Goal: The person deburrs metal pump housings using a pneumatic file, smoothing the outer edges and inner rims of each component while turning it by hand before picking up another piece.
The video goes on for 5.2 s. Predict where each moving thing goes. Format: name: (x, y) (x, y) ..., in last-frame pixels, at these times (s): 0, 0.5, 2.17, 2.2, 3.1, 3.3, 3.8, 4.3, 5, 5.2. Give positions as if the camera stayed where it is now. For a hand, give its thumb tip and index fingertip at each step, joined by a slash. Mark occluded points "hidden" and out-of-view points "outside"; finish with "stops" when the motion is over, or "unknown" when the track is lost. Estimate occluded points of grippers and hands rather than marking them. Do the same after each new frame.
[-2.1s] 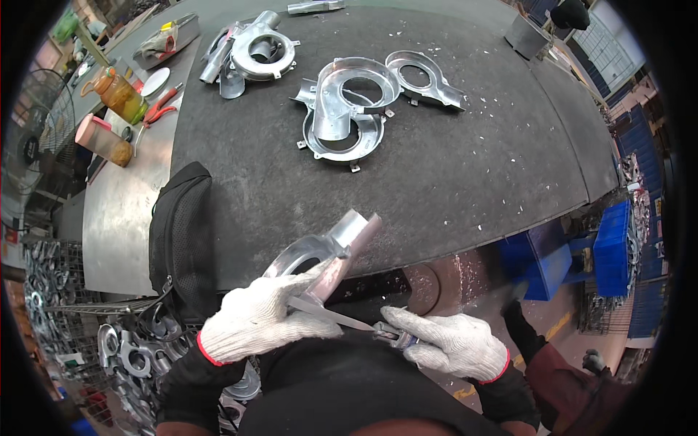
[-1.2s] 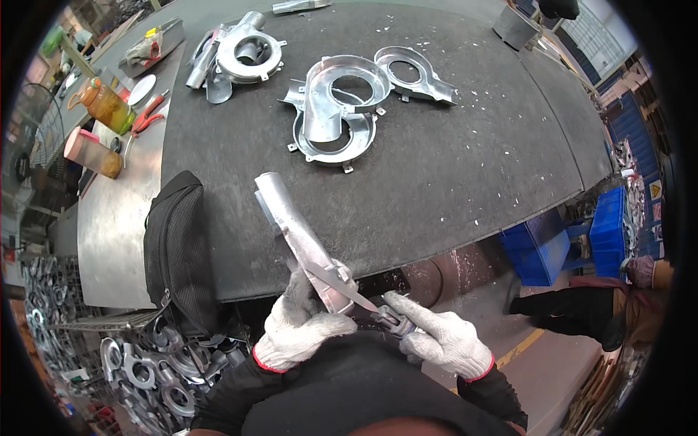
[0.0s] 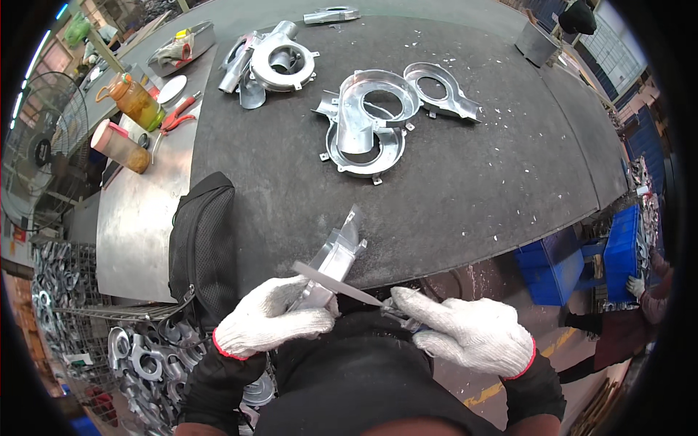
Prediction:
pneumatic file with blue handle: (393, 310) (393, 325) (398, 323) (398, 324) (384, 297) (381, 280) (414, 322) (414, 326) (414, 389) (421, 385)
silver metal pump housing: (329, 267) (331, 272) (323, 271) (324, 271) (278, 244) (324, 235) (344, 274) (339, 291) (344, 330) (348, 330)
left hand: (328, 320)/(333, 304) (329, 331)/(331, 302) (342, 332)/(333, 295) (341, 332)/(331, 294) (303, 314)/(289, 211) (332, 297)/(327, 255) (345, 343)/(343, 305) (338, 361)/(334, 326) (312, 384)/(361, 374) (318, 383)/(369, 368)
right hand: (416, 344)/(399, 290) (420, 360)/(405, 310) (421, 351)/(409, 296) (422, 353)/(408, 299) (408, 350)/(389, 271) (411, 337)/(401, 257) (440, 354)/(420, 300) (434, 367)/(421, 310) (446, 391)/(412, 376) (446, 385)/(418, 368)

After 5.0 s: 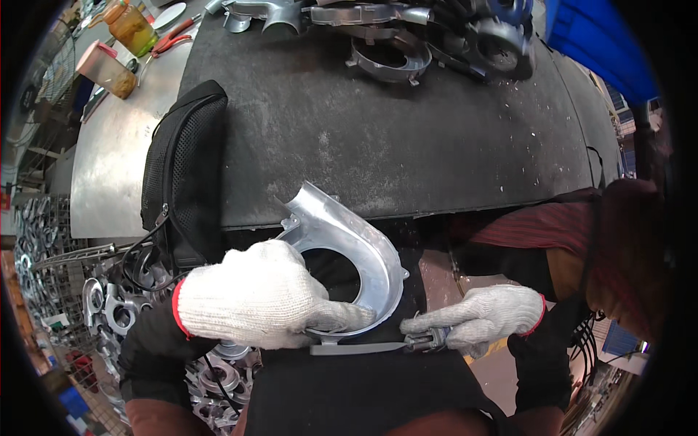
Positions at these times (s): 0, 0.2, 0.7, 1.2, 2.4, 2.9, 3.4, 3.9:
pneumatic file with blue handle: (414, 343) (421, 339) (438, 331) (419, 302) (422, 235) (411, 249) (407, 264) (401, 296)
silver metal pump housing: (344, 264) (346, 265) (350, 249) (349, 197) (336, 157) (334, 194) (329, 203) (324, 206)
left hand: (303, 332)/(363, 320) (308, 332)/(369, 314) (330, 348)/(370, 276) (369, 305)/(355, 266) (367, 247)/(357, 211) (343, 262)/(331, 244) (335, 280)/(328, 256) (337, 284)/(326, 244)
right hand: (451, 347)/(412, 328) (450, 340)/(417, 320) (465, 339)/(430, 307) (434, 339)/(424, 276) (436, 279)/(436, 203) (432, 290)/(422, 225) (432, 309)/(424, 243) (437, 319)/(406, 271)

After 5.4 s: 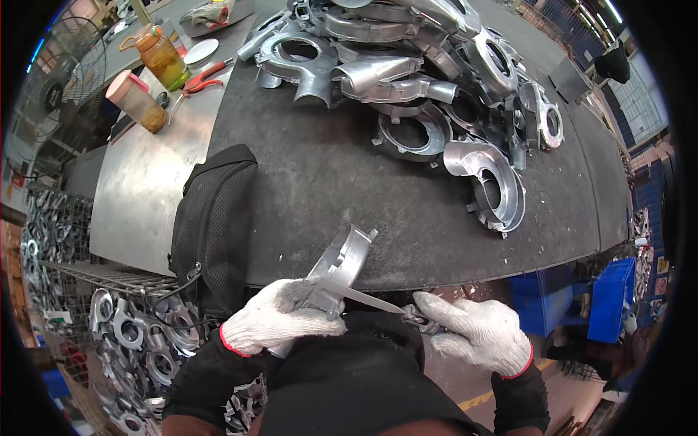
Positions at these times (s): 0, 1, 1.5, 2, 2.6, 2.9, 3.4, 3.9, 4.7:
pneumatic file with blue handle: (411, 315) (427, 337) (426, 350) (443, 350) (408, 336) (386, 318) (399, 313) (393, 323) (394, 328)
silver metal pump housing: (333, 278) (346, 293) (344, 304) (350, 290) (343, 271) (354, 267) (353, 263) (351, 268) (346, 286)
left hand: (336, 327)/(338, 299) (343, 356)/(368, 317) (342, 357)/(381, 328) (360, 365)/(374, 307) (375, 335)/(349, 286) (372, 311)/(371, 247) (372, 306)/(366, 248) (366, 301)/(366, 256) (348, 342)/(362, 287)
right hand: (428, 346)/(418, 293) (449, 336)/(420, 326) (451, 348)/(429, 338) (465, 356)/(440, 332) (418, 361)/(413, 313) (396, 344)/(395, 295) (410, 338)/(403, 299) (407, 348)/(406, 301) (409, 364)/(408, 315)

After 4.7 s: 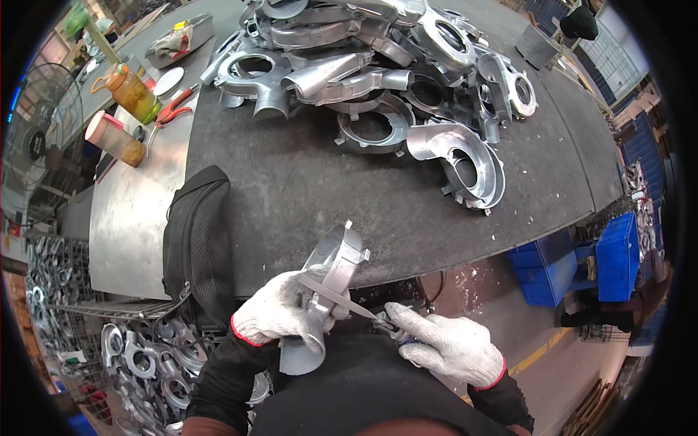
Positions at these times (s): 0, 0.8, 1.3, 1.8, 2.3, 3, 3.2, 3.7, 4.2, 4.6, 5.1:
pneumatic file with blue handle: (384, 323) (376, 323) (382, 352) (380, 334) (377, 358) (380, 365) (380, 376) (435, 270) (435, 206) (440, 204) (483, 267)
silver metal pump housing: (326, 287) (324, 290) (328, 295) (328, 293) (328, 295) (331, 299) (330, 297) (290, 267) (98, 348) hidden hidden
left hand: (334, 341)/(345, 286) (330, 345)/(343, 295) (325, 366)/(339, 302) (325, 358)/(342, 301) (325, 365)/(347, 303) (327, 374)/(343, 323) (332, 358)/(340, 320) (339, 355)/(342, 269) (154, 343)/(108, 321) (108, 335)/(81, 336) (455, 217)/(483, 180)
right hand: (405, 357)/(396, 308) (392, 356)/(382, 311) (409, 366)/(379, 328) (397, 364)/(387, 319) (401, 375)/(380, 334) (403, 370)/(373, 352) (411, 376)/(372, 358) (434, 315)/(436, 259) (431, 234)/(446, 192) (431, 233)/(447, 192) (463, 296)/(492, 264)

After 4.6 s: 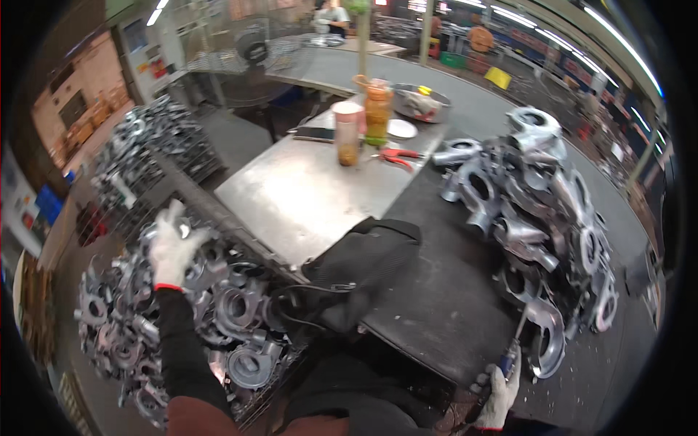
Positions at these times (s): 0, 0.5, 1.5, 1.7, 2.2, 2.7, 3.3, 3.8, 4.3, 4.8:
pneumatic file with blue handle: (511, 353) (503, 411) (453, 389) (458, 388) (488, 371) (481, 364) (483, 367) (518, 357) (500, 304) (461, 313)
silver metal pump housing: (545, 338) (549, 339) (473, 320) (471, 327) stops
silver metal pump housing: (527, 249) (527, 249) (527, 249) (527, 249) (516, 250) (476, 214) (476, 214) (476, 214) hidden hidden
silver metal pump housing: hidden (571, 201) (571, 201) (571, 201) (571, 201) (571, 201) (534, 196) (525, 208) (498, 203) (497, 273)
silver metal pump housing: hidden hidden hidden hidden hidden hidden hidden (542, 242) (518, 252) (455, 274)
left hand: (200, 236)/(172, 208) (516, 365)/(548, 350) (437, 328)/(456, 306) (444, 331)/(453, 317) (534, 278)/(545, 265) (465, 251)/(467, 244) (561, 248)/(561, 234) (515, 235)/(522, 221) (491, 243)/(508, 223) (394, 153)/(403, 138)
right hand: (495, 367)/(520, 349) (478, 422)/(509, 413) (435, 411)/(463, 389) (440, 411)/(466, 390) (473, 388)/(497, 372) (467, 384)/(489, 366) (472, 389)/(492, 370) (502, 371)/(519, 360) (482, 317)/(509, 306) (447, 314)/(472, 299)

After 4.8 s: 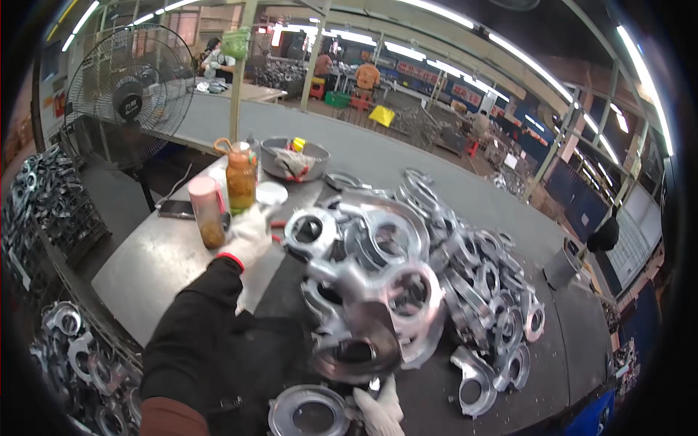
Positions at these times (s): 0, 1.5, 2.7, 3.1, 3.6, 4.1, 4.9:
pneumatic file with blue handle: (375, 385) (413, 386) outside (408, 411) outside outside (383, 428)
silver metal pump housing: (309, 415) (309, 415) (320, 384) (330, 419) (331, 428) outside outside
red-handled pliers: (273, 229) (287, 140) stops
silver metal pump housing: (358, 347) (373, 372) (428, 400) stops
black cable: hidden hidden hidden hidden (185, 407) (185, 407) (156, 426)
left hand: (267, 230)/(276, 211) (295, 378)/(302, 367) (381, 398)/(378, 380) outside/(359, 411) outside/(318, 428) outside (165, 414)/(171, 400)
right hand: (359, 391)/(383, 367) (397, 413)/(416, 380) outside outside/(417, 413) outside outside outside/(396, 426)

